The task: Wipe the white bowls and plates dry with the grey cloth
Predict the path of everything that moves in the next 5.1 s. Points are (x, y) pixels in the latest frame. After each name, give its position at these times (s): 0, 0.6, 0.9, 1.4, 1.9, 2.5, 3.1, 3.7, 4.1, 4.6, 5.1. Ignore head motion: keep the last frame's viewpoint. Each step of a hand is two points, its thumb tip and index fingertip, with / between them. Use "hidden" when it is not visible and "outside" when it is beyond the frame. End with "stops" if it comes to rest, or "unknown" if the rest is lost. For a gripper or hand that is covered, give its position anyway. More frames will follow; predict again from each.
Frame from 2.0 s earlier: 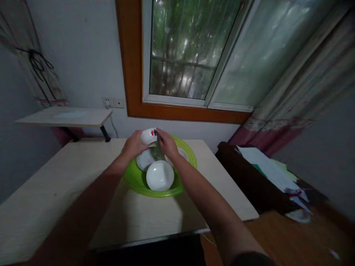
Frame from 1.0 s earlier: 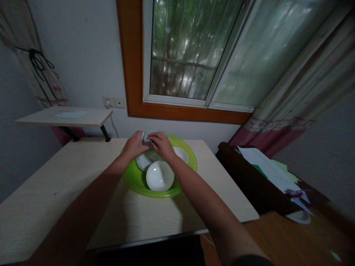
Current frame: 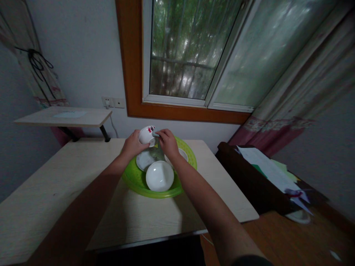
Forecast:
grey cloth: (156, 134) (153, 134) (162, 141) (165, 138) (164, 136) (146, 133) (149, 136) (158, 136) (145, 135) (151, 136) (154, 135)
right hand: (159, 137)/(154, 133) (156, 138)/(150, 132) (163, 138)/(159, 137) (154, 144)/(160, 131) (154, 144)/(160, 128) (146, 146)/(143, 134) (150, 142)/(147, 132) (160, 135)/(158, 129) (152, 143)/(143, 134) (152, 141)/(149, 131) (159, 135)/(155, 127)

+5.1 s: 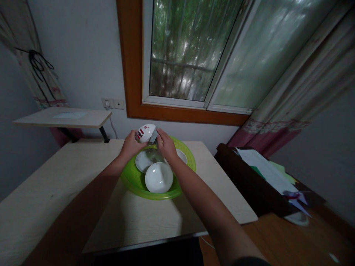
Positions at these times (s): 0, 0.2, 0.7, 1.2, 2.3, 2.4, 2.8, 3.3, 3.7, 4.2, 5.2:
white bowl with red pattern: (145, 134) (145, 133) (146, 131) (150, 135) (148, 137) (147, 136) (145, 136) (143, 133) (145, 132) (147, 137) (153, 146)
grey cloth: (154, 137) (154, 137) (154, 137) (165, 139) (158, 137) (157, 138) (150, 139) (148, 140) (158, 140) (154, 138) (173, 136)
left hand: (147, 143)/(140, 134) (147, 142)/(140, 134) (146, 140)/(137, 132) (149, 145)/(142, 134) (148, 145)/(143, 135) (148, 144)/(143, 135) (147, 144)/(143, 134) (145, 141)/(140, 134) (146, 140)/(138, 133) (149, 146)/(145, 136) (151, 153)/(149, 144)
right hand: (158, 136)/(155, 129) (157, 138)/(154, 129) (157, 139)/(156, 131) (153, 142)/(158, 131) (161, 141)/(157, 131) (161, 142)/(156, 131) (156, 144)/(148, 133) (153, 146)/(143, 138) (161, 141)/(156, 133) (159, 142)/(152, 131) (178, 134)/(175, 130)

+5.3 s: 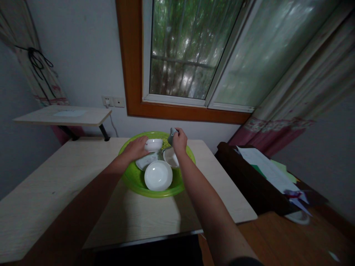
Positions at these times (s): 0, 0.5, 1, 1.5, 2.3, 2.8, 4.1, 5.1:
white bowl with red pattern: (154, 145) (155, 141) (156, 139) (153, 138) (149, 143) (150, 138) stops
grey cloth: (172, 135) (166, 138) (166, 146) (166, 136) (161, 141) (149, 141) (148, 144) (147, 144)
left hand: (151, 152)/(150, 143) (146, 149)/(149, 144) (145, 146)/(149, 140) (142, 132)/(147, 136) (145, 136)/(147, 139) (142, 133)/(144, 137) (146, 136)/(148, 139) (145, 136)/(146, 139)
right hand: (177, 133)/(173, 129) (164, 137)/(163, 137) (166, 141)/(164, 139) (163, 137)/(161, 131) (161, 132)/(166, 128) (144, 150)/(147, 152) (142, 160)/(141, 145) (142, 161)/(141, 143)

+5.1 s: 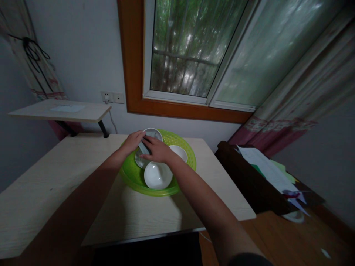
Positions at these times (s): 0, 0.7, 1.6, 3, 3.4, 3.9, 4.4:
right hand: (142, 158)/(141, 140) (145, 154)/(141, 146) (144, 148)/(146, 139) (142, 153)/(146, 138) (142, 152)/(149, 149) (138, 155)/(140, 139) (141, 153)/(150, 148)

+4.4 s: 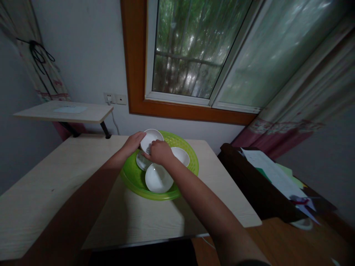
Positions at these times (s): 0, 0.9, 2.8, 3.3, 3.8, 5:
grey cloth: (150, 149) (153, 141) (149, 141) (148, 143) stops
left hand: (145, 133)/(146, 138) (145, 133)/(147, 133) (142, 130)/(140, 133) stops
right hand: (143, 154)/(152, 150) (150, 147)/(154, 147) (151, 148)/(150, 147) stops

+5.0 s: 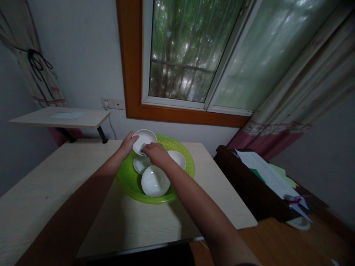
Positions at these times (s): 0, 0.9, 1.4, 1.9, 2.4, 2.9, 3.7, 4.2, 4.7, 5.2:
white bowl with red pattern: hidden (144, 141) (143, 139) (142, 138) (142, 138) (145, 140) (146, 142) (145, 142) (144, 140) (148, 150)
grey cloth: (143, 149) (141, 148) (144, 145) (143, 144) (151, 138) (157, 139) (159, 138) (158, 142) stops
right hand: (148, 154)/(145, 152) (139, 154)/(139, 153) (143, 155)/(143, 149) (144, 154)/(142, 149) (151, 143)/(152, 140) (156, 140)/(159, 140) (154, 139)/(154, 138) (160, 136)/(154, 142) (156, 139)/(152, 143) (152, 144)/(152, 139)

